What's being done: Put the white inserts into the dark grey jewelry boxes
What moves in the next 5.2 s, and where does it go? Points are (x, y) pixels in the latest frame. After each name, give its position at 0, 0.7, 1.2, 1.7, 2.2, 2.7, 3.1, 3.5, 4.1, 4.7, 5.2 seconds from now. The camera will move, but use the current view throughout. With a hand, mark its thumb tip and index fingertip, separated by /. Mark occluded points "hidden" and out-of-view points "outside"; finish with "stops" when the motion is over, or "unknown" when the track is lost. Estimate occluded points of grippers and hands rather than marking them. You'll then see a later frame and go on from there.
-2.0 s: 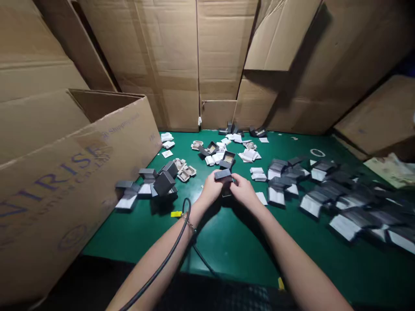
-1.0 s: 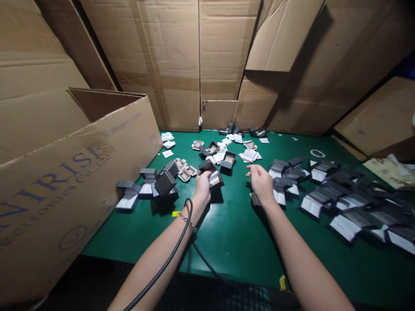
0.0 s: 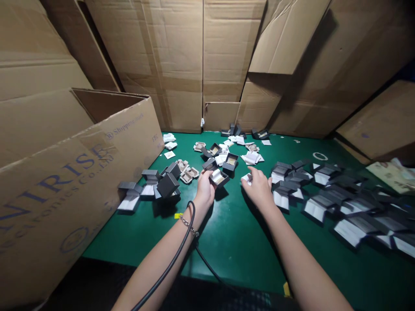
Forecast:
dark grey jewelry box: (215, 174) (215, 174) (215, 174) (217, 174) (221, 173) (225, 172) (227, 172) (227, 173) (234, 176) (225, 169) (225, 170)
white padded insert: (248, 178) (247, 179) (246, 178) (246, 178) (245, 175) (234, 180) (236, 181) (237, 183) (241, 184) (231, 176) (232, 177)
left hand: (213, 170)/(211, 169) (213, 171)/(210, 168) (213, 172)/(210, 170) (215, 174)/(212, 170) (221, 174)/(217, 165) (227, 174)/(222, 162) (228, 177)/(223, 162) (229, 180)/(225, 163) (234, 182)/(231, 167) (223, 171)/(218, 160) (225, 176)/(221, 162)
right hand: (245, 178)/(247, 168) (244, 180)/(252, 167) (242, 180)/(250, 166) (241, 180)/(248, 166) (238, 175)/(247, 162) (227, 183)/(232, 169) (228, 182)/(233, 170) (228, 183)/(232, 170) (230, 185)/(234, 170) (229, 180)/(232, 170) (230, 182)/(231, 170)

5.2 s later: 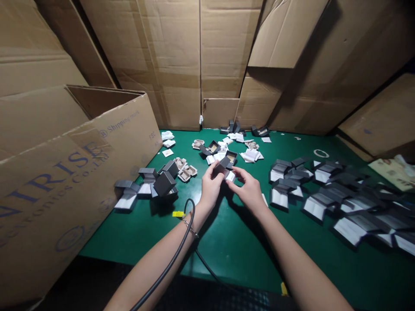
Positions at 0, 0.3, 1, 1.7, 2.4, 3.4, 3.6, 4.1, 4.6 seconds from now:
dark grey jewelry box: (224, 168) (223, 167) (221, 170) (222, 171) (217, 168) (215, 169) (215, 169) (217, 170) (225, 172)
white padded insert: (230, 175) (229, 176) (225, 176) (224, 178) (220, 176) (224, 174) (224, 175) (225, 175) hidden
left hand: (223, 174)/(219, 160) (224, 173)/(219, 160) (222, 170)/(222, 164) (224, 172)/(223, 164) (221, 170)/(219, 164) (219, 172)/(211, 161) (219, 173)/(208, 159) (222, 175)/(209, 159) (225, 173)/(218, 158)
right hand: (228, 180)/(229, 168) (227, 180)/(229, 170) (230, 177)/(228, 173) (228, 181)/(223, 178) (226, 183)/(219, 176) (227, 176)/(225, 175) stops

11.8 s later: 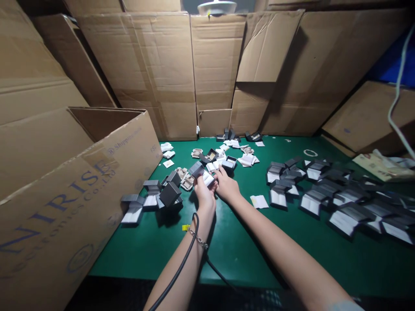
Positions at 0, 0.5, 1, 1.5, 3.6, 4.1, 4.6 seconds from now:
dark grey jewelry box: (203, 175) (201, 176) (211, 180) (222, 185) hidden (230, 183) hidden
white padded insert: (208, 179) (206, 179) (215, 183) (225, 188) hidden (228, 189) hidden
left hand: (202, 175)/(205, 173) (203, 175)/(204, 174) (212, 179)/(215, 178) (222, 182)/(225, 183) unknown
right hand: (215, 181)/(213, 173) (223, 158)/(220, 157) (240, 151)/(246, 142) (222, 145)/(220, 142) (230, 184)/(226, 184) (231, 186)/(229, 184) (240, 179)/(237, 178)

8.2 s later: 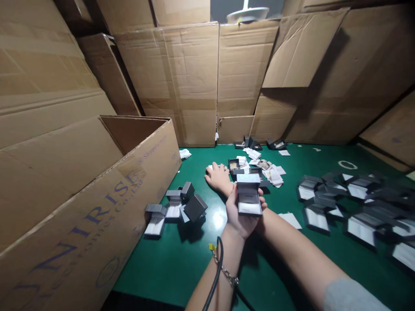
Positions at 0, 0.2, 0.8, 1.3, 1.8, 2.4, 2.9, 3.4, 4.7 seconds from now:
dark grey jewelry box: (249, 194) (267, 205) (268, 211) (263, 209) (261, 203) (257, 201) (253, 197) (254, 201) (241, 191)
white padded insert: (250, 206) (264, 215) (264, 219) (261, 218) (260, 211) (257, 209) (253, 206) (253, 211) (242, 202)
empty dark grey jewelry box: (234, 167) (239, 168) (231, 171) (184, 173) stops
bunch of dark grey jewelry boxes: (248, 143) (248, 143) (248, 143) (248, 143) (248, 143) (243, 142) (225, 154) (199, 171) (194, 174)
open dark grey jewelry box: (276, 145) (276, 145) (276, 145) (276, 145) (280, 144) (264, 142) (236, 148) (200, 157) (199, 168)
left hand: (235, 184)/(256, 186) (252, 190)/(278, 201) (255, 191)/(279, 204) (248, 189)/(270, 189) (248, 184)/(269, 191) (242, 185)/(264, 192) (240, 183)/(259, 189) (240, 185)/(260, 183) (235, 183)/(251, 183)
right hand: (206, 175)/(208, 171) (219, 187)/(219, 184) (227, 167)/(226, 163) (210, 156)/(202, 158) (254, 140)/(267, 137) (238, 142)/(248, 142) unknown

